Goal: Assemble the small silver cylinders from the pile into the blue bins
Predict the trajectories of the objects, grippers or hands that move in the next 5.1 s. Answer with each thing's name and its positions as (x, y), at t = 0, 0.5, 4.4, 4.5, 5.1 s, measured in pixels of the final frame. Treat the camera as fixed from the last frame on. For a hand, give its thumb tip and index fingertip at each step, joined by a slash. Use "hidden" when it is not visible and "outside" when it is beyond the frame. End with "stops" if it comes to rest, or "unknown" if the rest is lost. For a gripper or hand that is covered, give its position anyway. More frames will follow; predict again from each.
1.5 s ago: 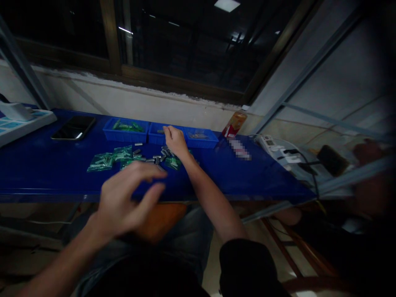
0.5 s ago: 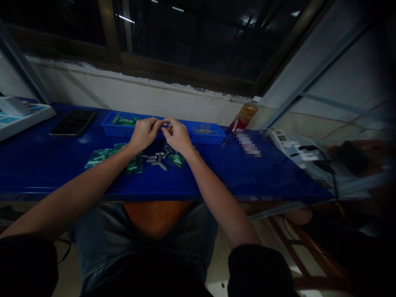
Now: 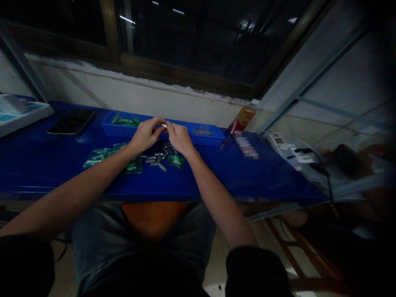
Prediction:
small silver cylinder: (164, 125) (162, 126) (174, 132) hidden hidden
left hand: (164, 127)/(167, 124) (161, 120)/(161, 131) (168, 131)/(169, 133) (166, 128)/(167, 133) (166, 128)/(167, 124)

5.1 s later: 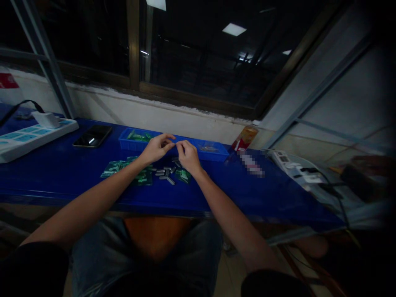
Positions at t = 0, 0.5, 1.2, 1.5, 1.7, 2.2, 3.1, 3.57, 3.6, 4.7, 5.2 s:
small silver cylinder: (174, 144) (174, 144) (180, 142) (182, 148) (182, 148) hidden hidden hidden hidden hidden hidden
small silver cylinder: hidden hidden hidden (166, 159) (164, 159) (171, 150) (174, 149) (176, 147) (175, 147) (183, 148) hidden
small silver cylinder: hidden hidden hidden hidden hidden hidden hidden hidden hidden (173, 168) (171, 159)
left hand: (174, 145)/(175, 141) (173, 141)/(170, 149) (172, 157)/(172, 154) (164, 158)/(168, 159) (164, 162)/(164, 158) (169, 147)/(171, 148) (172, 149)/(174, 147) (173, 147)/(172, 150) (173, 147)/(171, 151) (173, 164)/(172, 166) (170, 160)/(170, 160)
right hand: (177, 144)/(175, 147) (176, 147)/(175, 145) (181, 143)/(182, 146) (190, 143)/(191, 142) (189, 143)/(189, 143) (173, 155)/(171, 149) (175, 153)/(175, 157) (176, 150)/(175, 150) (176, 150)/(175, 149) (187, 142)/(188, 145) (179, 146)/(179, 147)

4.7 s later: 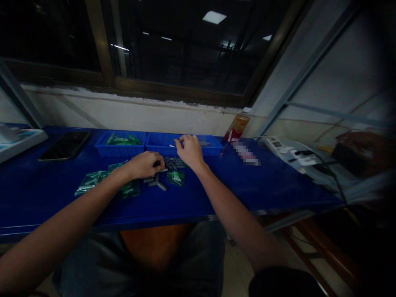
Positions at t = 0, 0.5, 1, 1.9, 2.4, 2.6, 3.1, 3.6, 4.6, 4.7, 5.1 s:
small silver cylinder: (164, 170) (161, 161) (162, 148) stops
left hand: (163, 167)/(163, 168) (160, 162)/(161, 162) (159, 148)/(161, 149) (160, 147)/(162, 141) (159, 143)/(158, 148) (160, 146)/(162, 141) (160, 144)/(160, 149) (160, 146)/(162, 143) (159, 147)/(163, 147) (158, 147)/(163, 148) (160, 146)/(159, 153)
right hand: (176, 139)/(178, 143) (168, 146)/(168, 147) (163, 149)/(163, 151) (165, 145)/(165, 152) (163, 148)/(161, 146) (165, 145)/(162, 148) (163, 147)/(160, 146) (162, 148)/(162, 152) (163, 150)/(162, 151) (164, 150)/(161, 149) (163, 149)/(161, 144)

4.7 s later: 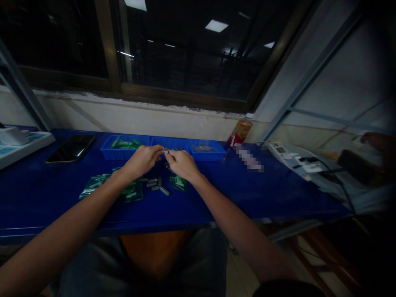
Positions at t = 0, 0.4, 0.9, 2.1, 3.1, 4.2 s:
small silver cylinder: (166, 152) (165, 150) (177, 150) hidden hidden hidden
left hand: (161, 152)/(165, 152) (163, 150)/(162, 157) (164, 168)/(164, 169) (160, 150)/(158, 157) (163, 151)/(164, 151) (166, 153)/(166, 148)
right hand: (167, 154)/(164, 153) (165, 153)/(164, 149) (183, 146)/(185, 147) (165, 157)/(164, 152) (166, 153)/(166, 154) (170, 148)/(168, 152)

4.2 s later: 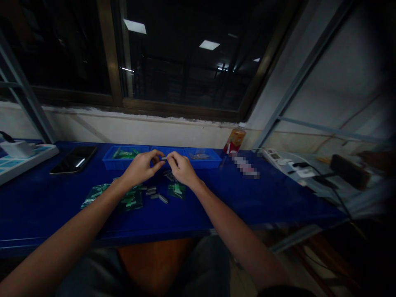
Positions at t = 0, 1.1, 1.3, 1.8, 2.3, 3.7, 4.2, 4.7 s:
left hand: (164, 162)/(164, 157) (165, 160)/(164, 161) (164, 162)/(166, 159) (162, 157)/(159, 166) (164, 161)/(164, 160) (164, 162)/(166, 161) (167, 163)/(168, 161) (159, 155)/(158, 165)

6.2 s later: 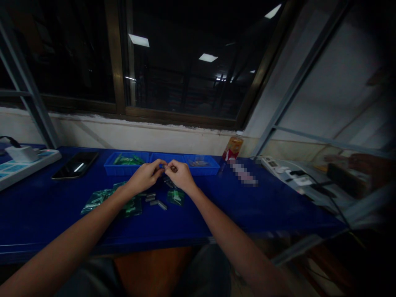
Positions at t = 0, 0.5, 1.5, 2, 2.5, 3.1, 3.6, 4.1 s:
small silver cylinder: (165, 166) (163, 165) (163, 168) (165, 165) (175, 160) hidden hidden hidden
small silver cylinder: hidden hidden hidden hidden hidden (168, 183) (163, 168) (166, 168)
left hand: (163, 169)/(167, 165) (161, 166)/(159, 175) (163, 166)/(163, 170) (163, 168)/(167, 164) (166, 181)/(168, 178) (165, 187)/(165, 185) (161, 167)/(161, 169) (163, 170)/(166, 167)
right hand: (165, 167)/(168, 172) (163, 171)/(162, 167) (163, 170)/(165, 173) (165, 167)/(167, 172) (176, 160)/(179, 165) (173, 163)/(176, 164) (165, 167)/(164, 170) (169, 166)/(168, 168)

